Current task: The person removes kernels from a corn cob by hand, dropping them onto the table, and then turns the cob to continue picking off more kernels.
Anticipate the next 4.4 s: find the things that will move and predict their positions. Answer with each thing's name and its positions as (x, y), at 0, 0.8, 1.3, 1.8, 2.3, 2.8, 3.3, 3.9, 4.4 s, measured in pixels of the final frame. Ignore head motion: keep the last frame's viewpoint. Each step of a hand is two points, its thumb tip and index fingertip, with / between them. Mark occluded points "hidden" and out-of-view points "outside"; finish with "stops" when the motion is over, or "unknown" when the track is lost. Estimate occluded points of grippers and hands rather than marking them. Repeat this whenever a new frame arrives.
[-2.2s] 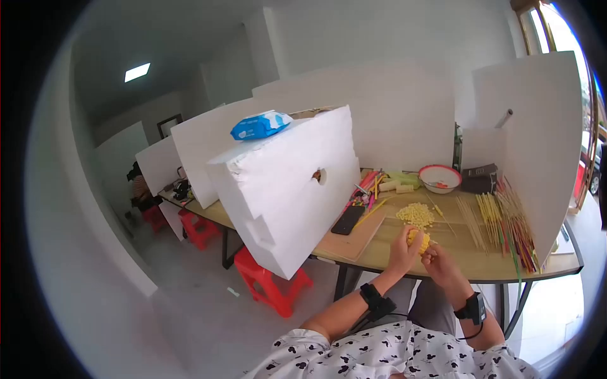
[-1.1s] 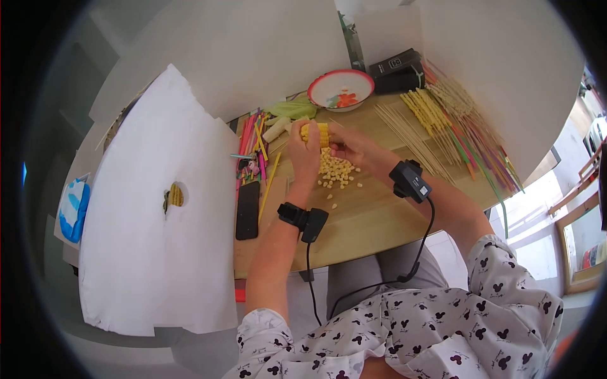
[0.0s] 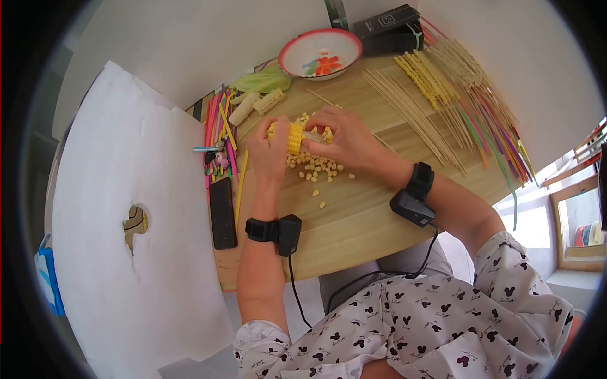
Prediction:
partly shelled yellow corn cob: (295, 137) (299, 139) (301, 139) (287, 134) (295, 133) (298, 134) (297, 128) stops
left hand: (282, 118)/(284, 125) (291, 125)/(288, 128) (291, 123)/(288, 126) (260, 121)/(272, 118) (273, 120)/(284, 114) (277, 120)/(288, 114) (277, 120)/(285, 108) (291, 118)/(290, 108) (288, 124)/(292, 109)
right hand: (307, 144)/(313, 131) (315, 144)/(319, 137) (318, 133)/(316, 132) (326, 107)/(313, 116) (311, 113)/(303, 139) (303, 126)/(311, 149) (305, 132)/(302, 140) (315, 121)/(305, 121) (309, 133)/(309, 130)

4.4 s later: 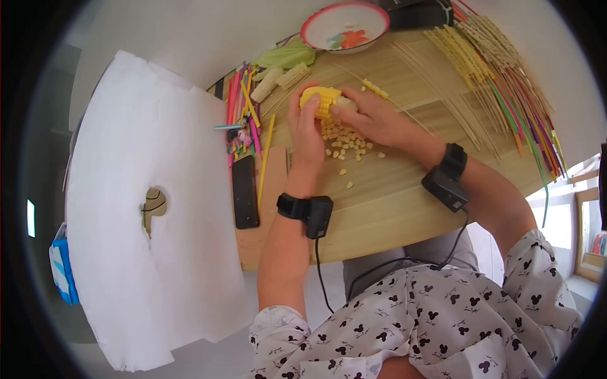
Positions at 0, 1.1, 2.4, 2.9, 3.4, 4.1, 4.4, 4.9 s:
right hand: (336, 109)/(336, 105) (334, 108)/(325, 90) (334, 117)/(328, 88) (340, 115)/(333, 84) (333, 117)/(330, 90) (338, 115)/(329, 93) stops

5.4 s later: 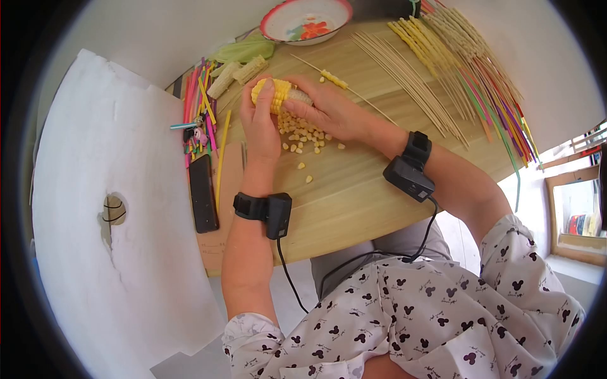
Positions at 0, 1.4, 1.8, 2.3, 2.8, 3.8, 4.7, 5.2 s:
right hand: (286, 106)/(283, 87) (287, 112)/(281, 82) (293, 113)/(285, 79) (284, 114)/(285, 90) (297, 107)/(291, 81) (294, 111)/(285, 74) (289, 102)/(290, 77) (287, 110)/(284, 83)

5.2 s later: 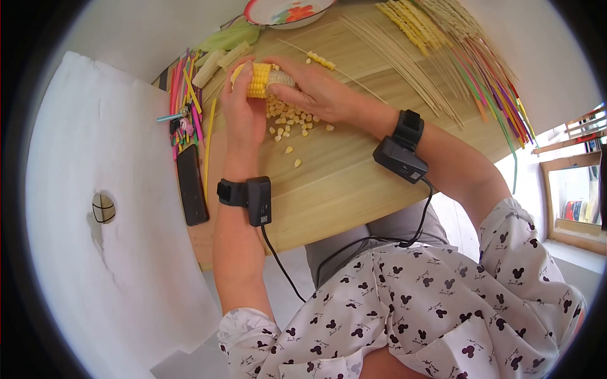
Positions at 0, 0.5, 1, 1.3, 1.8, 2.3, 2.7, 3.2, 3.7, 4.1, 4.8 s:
partly shelled yellow corn cob: (261, 81) (266, 77) (271, 77) (263, 83) (266, 76) (271, 74) (279, 77) (274, 81) stops
left hand: (243, 67)/(251, 56) (251, 63)/(252, 60) (261, 66)/(258, 60) (256, 72)/(254, 64) (260, 61)/(254, 60) (257, 61)/(256, 59) (257, 65)/(266, 63) (251, 66)/(266, 66) (255, 67)/(265, 60) (254, 67)/(263, 62) (250, 68)/(267, 65)
right hand: (271, 91)/(268, 65) (279, 90)/(272, 56) (272, 94)/(272, 63) (273, 96)/(262, 61) (282, 90)/(269, 56) (288, 92)/(282, 62) (282, 91)/(282, 65) (286, 87)/(282, 71) (293, 83)/(282, 62) (284, 94)/(281, 64) (288, 100)/(276, 64)

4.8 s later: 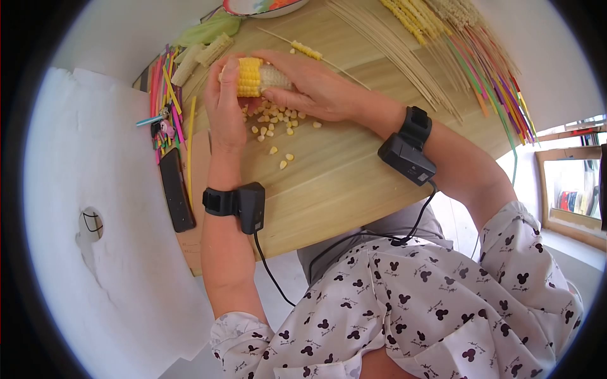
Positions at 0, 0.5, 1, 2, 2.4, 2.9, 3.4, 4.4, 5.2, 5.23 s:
left hand: (227, 63)/(246, 58) (237, 63)/(248, 56) (236, 65)/(250, 53) (234, 68)/(247, 54) (235, 62)/(246, 55) (234, 67)/(244, 53) (232, 70)/(240, 52) (235, 67)/(247, 45) (231, 62)/(239, 56) (232, 62)/(240, 56)
right hand: (270, 96)/(254, 57) (269, 91)/(267, 53) (269, 76)/(264, 55) (266, 91)/(261, 55) (270, 90)/(260, 50) (266, 87)/(263, 53) (275, 86)/(264, 50) (266, 67)/(279, 83) (269, 80)/(269, 71) (269, 80)/(269, 70)

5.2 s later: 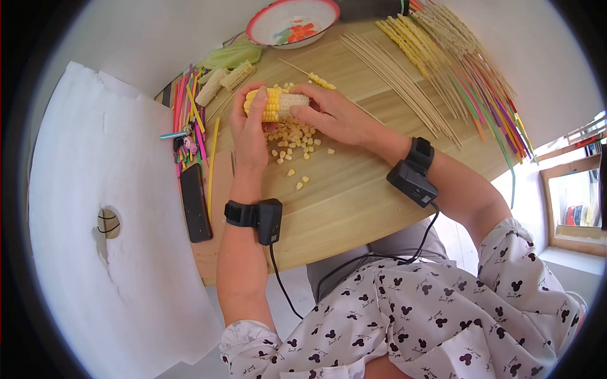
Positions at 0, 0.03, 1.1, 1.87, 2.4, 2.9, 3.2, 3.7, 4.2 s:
partly shelled yellow corn cob: (275, 104) (276, 104) (281, 104) (281, 104) (279, 107) (241, 103) (250, 104) (279, 111) (276, 86)
left hand: (258, 91)/(264, 86) (259, 92)/(265, 86) (265, 94)/(266, 81) (271, 104)/(266, 77) (267, 100)/(264, 79) (212, 101)/(223, 89) (219, 98)/(230, 87) (255, 90)/(259, 81) (236, 76)/(243, 69)
right hand: (292, 111)/(290, 101) (292, 110)/(291, 101) (291, 119)/(295, 100) (293, 97)/(293, 111) (293, 126)/(290, 111) (303, 96)/(298, 92) (309, 82)/(307, 83) (285, 125)/(291, 124) (294, 82)/(283, 112)

